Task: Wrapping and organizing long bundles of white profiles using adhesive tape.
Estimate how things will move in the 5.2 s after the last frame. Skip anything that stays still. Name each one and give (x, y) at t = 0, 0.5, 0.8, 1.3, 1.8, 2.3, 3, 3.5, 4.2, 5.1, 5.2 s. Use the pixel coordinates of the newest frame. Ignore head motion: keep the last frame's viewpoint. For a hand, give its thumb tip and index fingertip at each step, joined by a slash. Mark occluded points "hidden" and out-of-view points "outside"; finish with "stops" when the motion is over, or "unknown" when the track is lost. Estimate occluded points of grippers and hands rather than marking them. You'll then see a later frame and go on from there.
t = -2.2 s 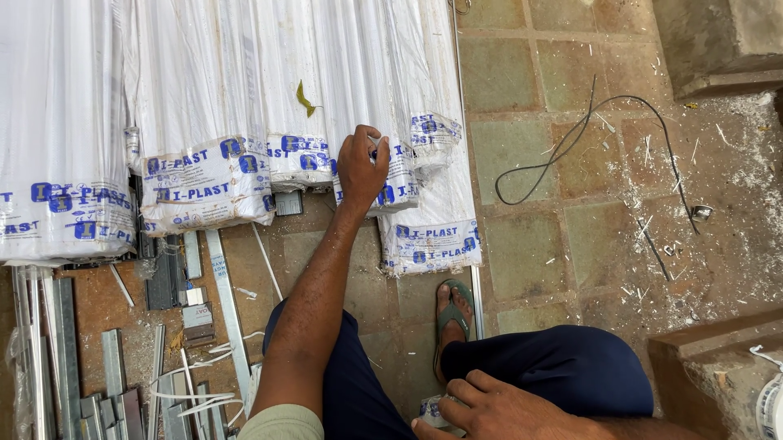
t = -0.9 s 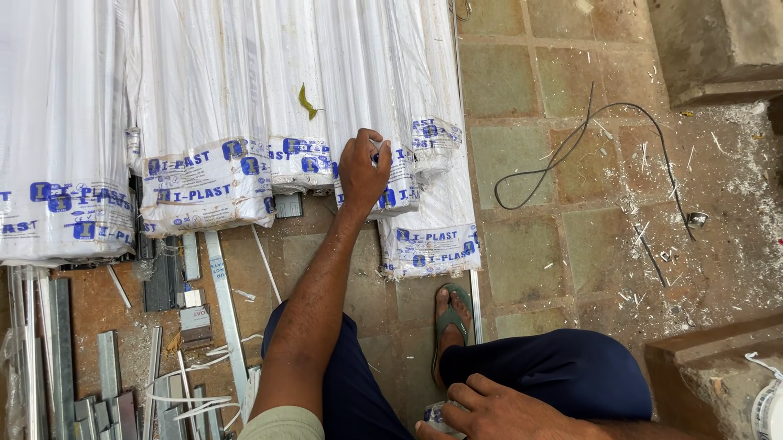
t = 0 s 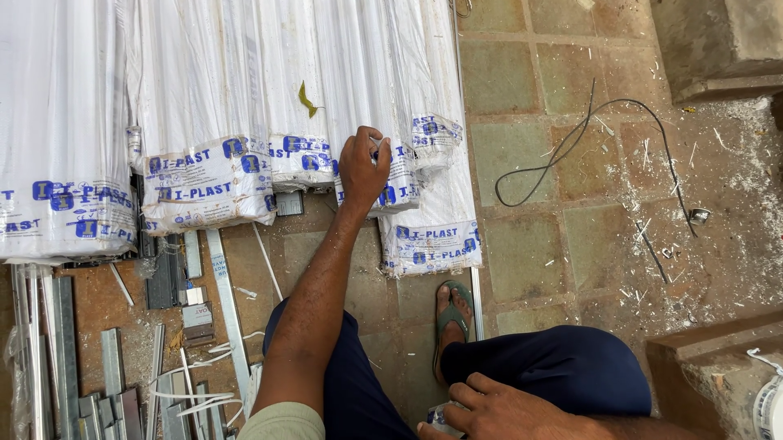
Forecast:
crumpled scrap of printed plastic wrap: (438, 417) (439, 419) (439, 420) (441, 423) (441, 424) (438, 422) (441, 424) (446, 423) hidden (415, 430) (415, 437)
right hand: outside/(420, 429) outside/(422, 433) outside/(422, 435) outside/(424, 435) outside/(422, 435) outside/(419, 434) outside/(423, 436) outside/(425, 432) outside outside/(432, 423) outside/(431, 433)

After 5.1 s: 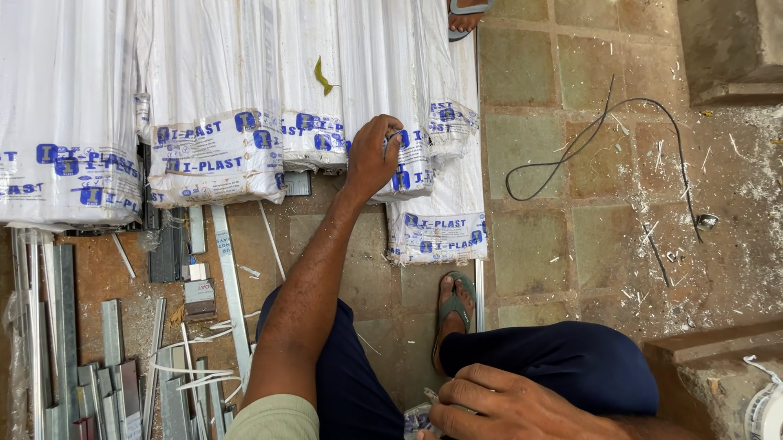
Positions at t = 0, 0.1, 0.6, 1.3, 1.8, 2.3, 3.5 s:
crumpled scrap of printed plastic wrap: (418, 420) (418, 427) (419, 436) (421, 437) (422, 439) (424, 439) (427, 434)
right hand: outside/(436, 415) outside/(434, 425) outside outside outside outside outside

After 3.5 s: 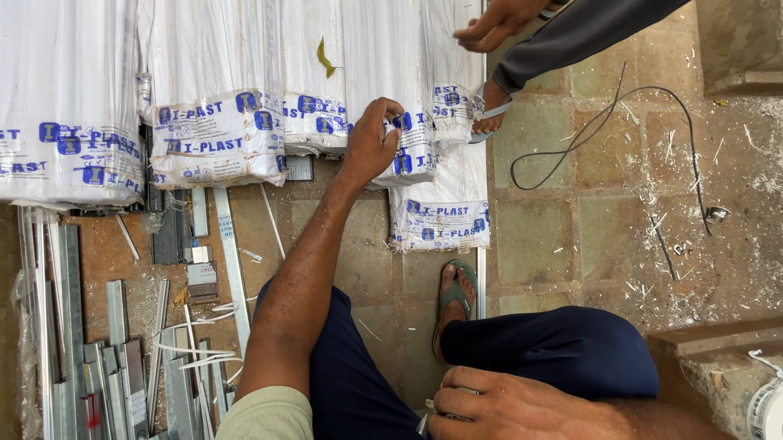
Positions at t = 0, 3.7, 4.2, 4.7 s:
white plastic-wrapped profile bundle: (387, 77) (384, 93) (372, 102) (373, 100)
left hand: (397, 131)/(398, 111) (361, 139)/(357, 123) (389, 148)/(390, 123) (389, 147)/(399, 141)

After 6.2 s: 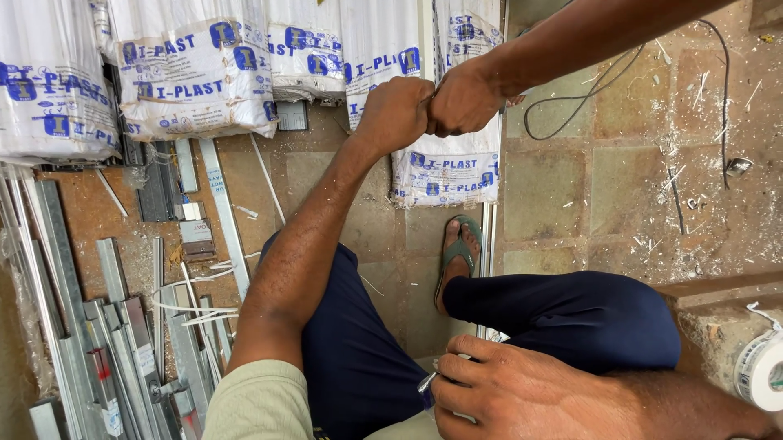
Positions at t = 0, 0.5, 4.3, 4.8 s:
white plastic-wrapped profile bundle: (387, 39) (380, 44) (393, 60) (391, 61)
left hand: (424, 100)/(421, 109) (408, 88)/(407, 83) (407, 106)/(402, 98) (406, 107)/(401, 98)

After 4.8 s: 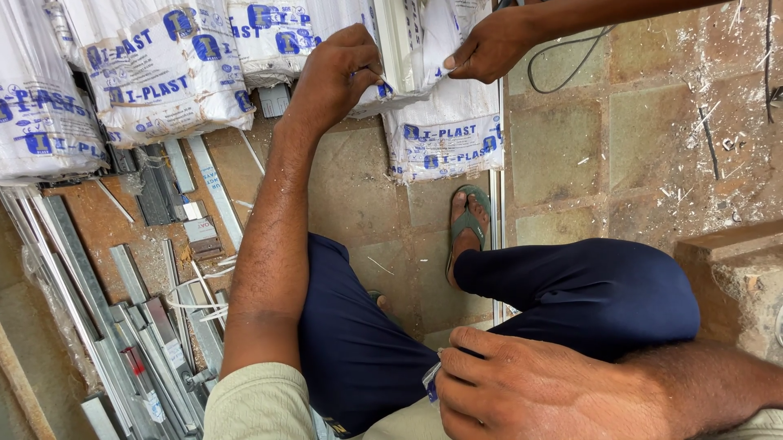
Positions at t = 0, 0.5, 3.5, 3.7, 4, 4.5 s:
white plastic-wrapped profile bundle: (365, 27) (361, 28) (361, 41) (360, 44) hidden hidden
crumpled scrap of printed plastic wrap: (432, 380) (430, 376) (429, 376) (430, 378) (432, 388) (453, 377)
left hand: (384, 79)/(377, 69) (381, 81)/(379, 68) (415, 86)/(396, 88) (410, 91)/(404, 88) (455, 163)/(460, 150) (392, 62)/(385, 70)
right hand: outside outside/(476, 409) outside (472, 436)/(461, 402) (460, 434)/(461, 411) (474, 426)/(473, 402)

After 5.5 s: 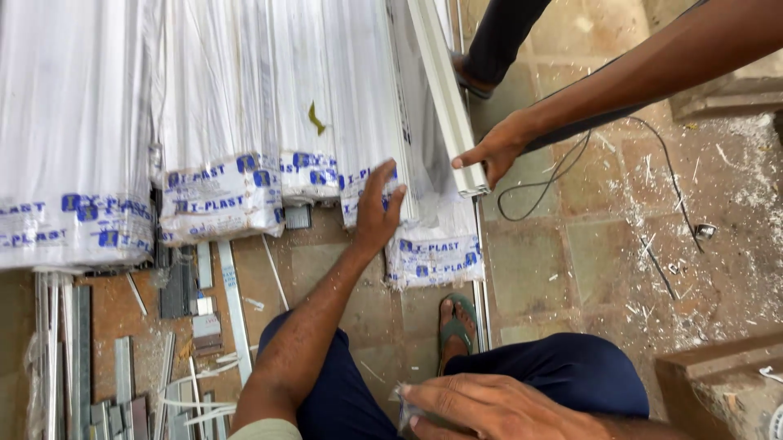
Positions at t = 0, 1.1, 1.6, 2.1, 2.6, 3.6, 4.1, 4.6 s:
left hand: (401, 186)/(392, 163) outside (778, 298)/(746, 292) unknown
right hand: outside/(416, 406) (450, 289)/(441, 286) unknown

